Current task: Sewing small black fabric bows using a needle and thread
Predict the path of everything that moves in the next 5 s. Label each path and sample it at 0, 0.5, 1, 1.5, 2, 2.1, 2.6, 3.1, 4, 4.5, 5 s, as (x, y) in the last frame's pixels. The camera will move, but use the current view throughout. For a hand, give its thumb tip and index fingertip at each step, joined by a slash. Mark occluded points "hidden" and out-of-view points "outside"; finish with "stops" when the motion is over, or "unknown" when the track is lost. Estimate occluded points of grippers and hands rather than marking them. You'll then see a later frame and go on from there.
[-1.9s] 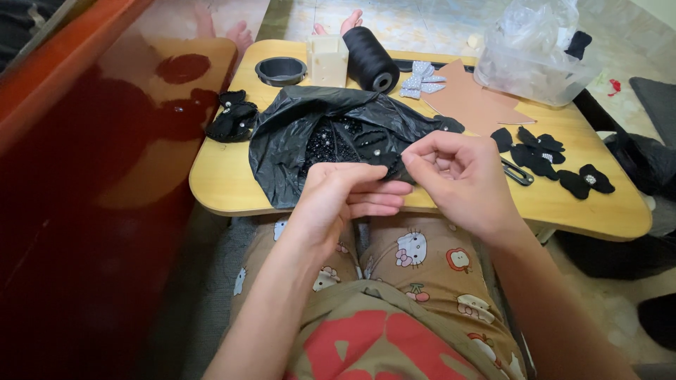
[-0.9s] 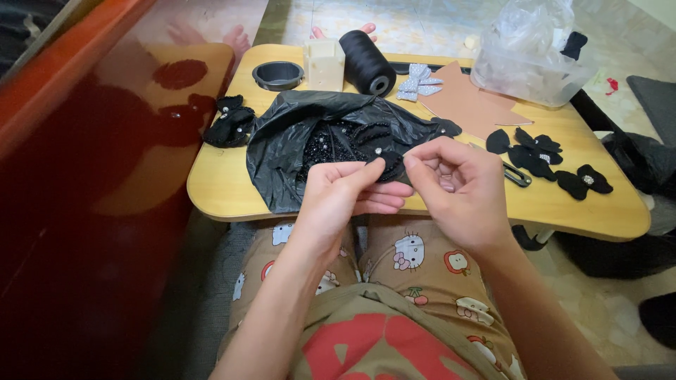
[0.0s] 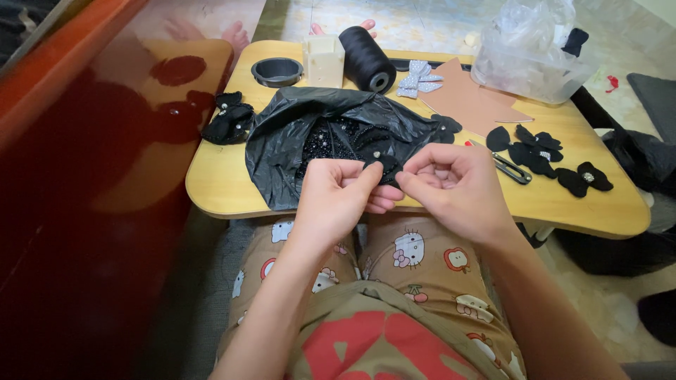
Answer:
black fabric bow with rhinestone: (381, 161) (385, 163) (384, 160) (384, 161) (384, 159) (384, 160) (386, 162) (378, 162) (286, 151) (288, 146) (308, 146)
sewing needle with black thread: (397, 174) (394, 173) (394, 173) (394, 173) (399, 173) (399, 175) (396, 175) (396, 171) (445, 156) (397, 155) (336, 155)
left hand: (374, 168)/(386, 182) (378, 166)/(391, 183) (385, 180)/(392, 187) (388, 184)/(394, 188) (387, 182)/(393, 188) (388, 182)/(394, 187) (388, 185)/(394, 189) (381, 184)/(387, 187) (300, 170)/(289, 191) (303, 163)/(310, 168) (327, 162)/(332, 168)
right hand: (405, 182)/(400, 181) (401, 180)/(406, 177) (399, 177)/(404, 171) (402, 179)/(405, 173) (403, 178)/(404, 173) (403, 180)/(405, 173) (401, 183)/(407, 173) (400, 178)/(399, 169) (459, 158)/(450, 167) (450, 125)/(437, 136) (344, 167)/(342, 174)

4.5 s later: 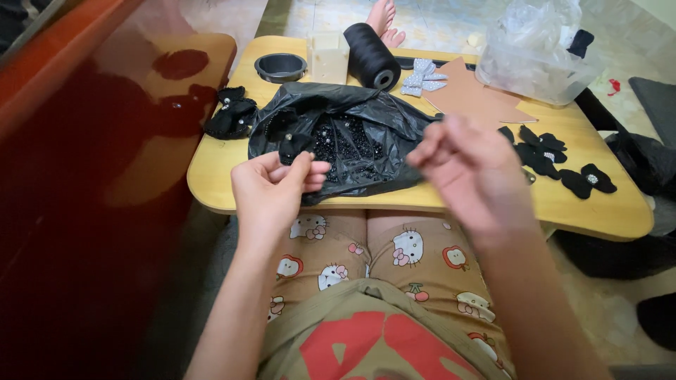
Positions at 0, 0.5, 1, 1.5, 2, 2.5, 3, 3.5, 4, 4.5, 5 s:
black fabric bow with rhinestone: (292, 141) (313, 141) (321, 141) (321, 141) (323, 141) (326, 142) (327, 143) (344, 153) (338, 154) stops
sewing needle with black thread: (401, 153) (340, 151) (346, 157) (347, 157) (348, 157) (348, 156) hidden hidden hidden hidden (455, 152)
left hand: (306, 159)/(313, 164) (331, 158)/(336, 164) (335, 155)/(338, 164) (336, 154)/(338, 158) (334, 159)/(338, 163) (342, 156)/(344, 158) (336, 163)/(339, 167) (354, 164)/(352, 177) (351, 171)/(364, 168) (354, 172)/(368, 168) (351, 173)/(363, 167)
right hand: (456, 123)/(442, 133) (348, 163)/(346, 170) (353, 166)/(349, 170) (353, 165)/(348, 169) (354, 167)/(350, 170) (351, 164)/(346, 167) (351, 157)/(348, 168) (357, 160)/(367, 173) (386, 145)/(369, 154) (421, 143)/(415, 134) (489, 132)/(499, 128)

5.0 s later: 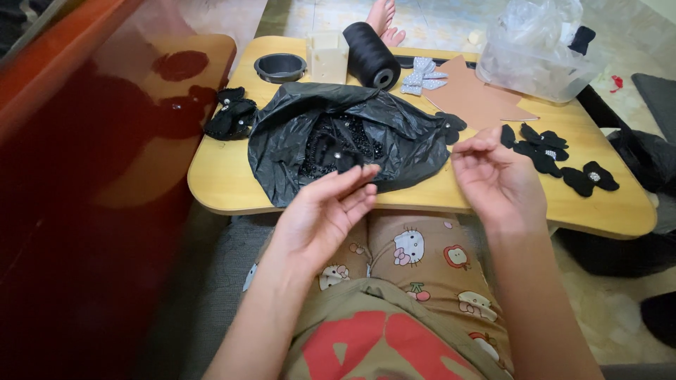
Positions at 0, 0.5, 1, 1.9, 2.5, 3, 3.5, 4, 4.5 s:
black fabric bow with rhinestone: (339, 157) (324, 154) (346, 160) (370, 195) (371, 194) (370, 191) (367, 189) (368, 193) (370, 196)
sewing needle with black thread: (454, 151) hidden hidden (387, 172) (385, 173) (383, 173) (402, 174) (391, 181) (391, 184)
left hand: (350, 173)/(362, 166) (338, 167)/(349, 163) (355, 179)/(366, 178) (380, 189)/(383, 184) (381, 185)/(383, 187) (379, 182)/(383, 185) (375, 185)/(380, 183) (377, 186)/(381, 188) (377, 189)/(382, 189)
right hand: (489, 130)/(498, 127) (513, 122)/(507, 134) (363, 189)/(363, 168) (389, 171)/(385, 180) (388, 168)/(384, 175) (387, 168)/(385, 174) (415, 168)/(403, 169) (399, 173)/(393, 173) (397, 178)/(391, 175)

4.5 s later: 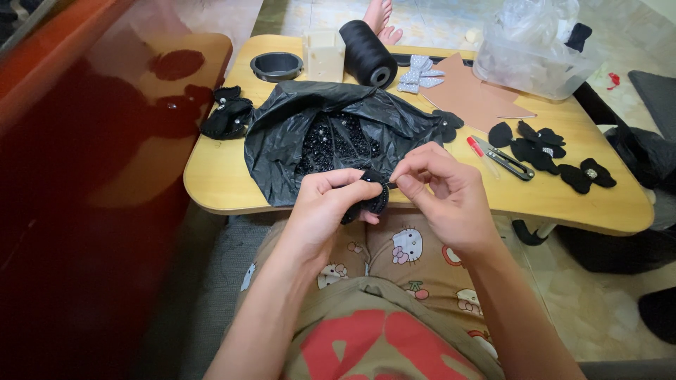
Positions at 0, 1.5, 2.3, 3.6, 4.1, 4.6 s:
black fabric bow with rhinestone: (369, 194) (365, 187) (321, 189) (328, 195) stops
sewing needle with black thread: (390, 183) (381, 175) hidden (364, 189) (360, 190) (358, 190)
left hand: (376, 187)/(381, 187) (379, 184)/(380, 183) (333, 194)/(336, 187) (338, 189)/(341, 190) (339, 190)/(342, 189) (345, 191)/(346, 191)
right hand: (395, 177)/(390, 174) (384, 180)/(382, 165) (486, 127)/(480, 132) (380, 194)/(368, 189) (380, 198)/(368, 196) (377, 199)/(362, 196)

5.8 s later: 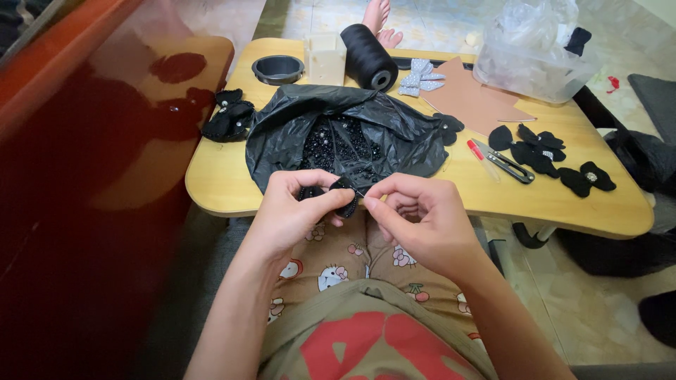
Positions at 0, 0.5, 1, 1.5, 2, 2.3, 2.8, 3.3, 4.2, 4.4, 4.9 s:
black fabric bow with rhinestone: (335, 197) (339, 199) (348, 179) (365, 158) (347, 168) (345, 169) (372, 167) (374, 167) (350, 180) (346, 179) (302, 166)
sewing needle with black thread: (359, 194) (355, 188) (371, 176) (400, 156) (508, 119) (518, 106) (384, 166) (386, 166) (486, 120) (487, 121) (443, 125)
left hand: (349, 197)/(351, 191) (352, 204)/(352, 197) (366, 192)/(361, 187) (364, 167)/(362, 167) (348, 179)/(341, 195) (347, 181)/(338, 197) (364, 177)/(359, 177) (390, 190)/(383, 200) (357, 201)/(357, 212) (354, 203)/(356, 212) (323, 179)/(318, 193)
right hand: (375, 205)/(364, 204) (371, 194)/(368, 191) (377, 176)/(373, 177) (415, 148)/(411, 147) (520, 119)/(510, 124) (522, 107)/(518, 109) (391, 175)/(388, 176) (394, 172)/(390, 175) (488, 130)/(478, 133) (490, 132)/(481, 130) (450, 134)/(438, 128)

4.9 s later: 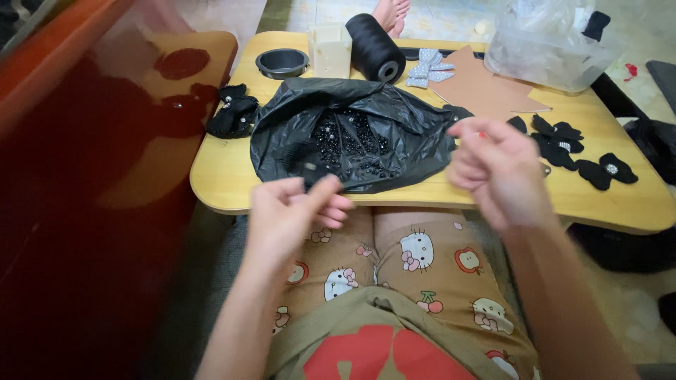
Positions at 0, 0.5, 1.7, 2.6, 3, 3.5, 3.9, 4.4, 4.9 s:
black fabric bow with rhinestone: (311, 167) (236, 145) (223, 148) stops
sewing needle with black thread: (456, 122) (356, 134) (342, 165) (337, 164) (332, 168) stops
left hand: (332, 179)/(328, 193) (250, 155)/(249, 173) (305, 152)/(307, 153) (305, 160)/(308, 158) (308, 159)/(308, 158) (299, 156)/(307, 159) stops
right hand: (465, 132)/(451, 126) (362, 140)/(360, 134) (356, 175)/(350, 169) (353, 172)/(347, 167) (350, 175)/(341, 172) (350, 177)/(340, 173) (341, 167)/(325, 166) (341, 172)/(335, 173) (345, 175)/(336, 175)

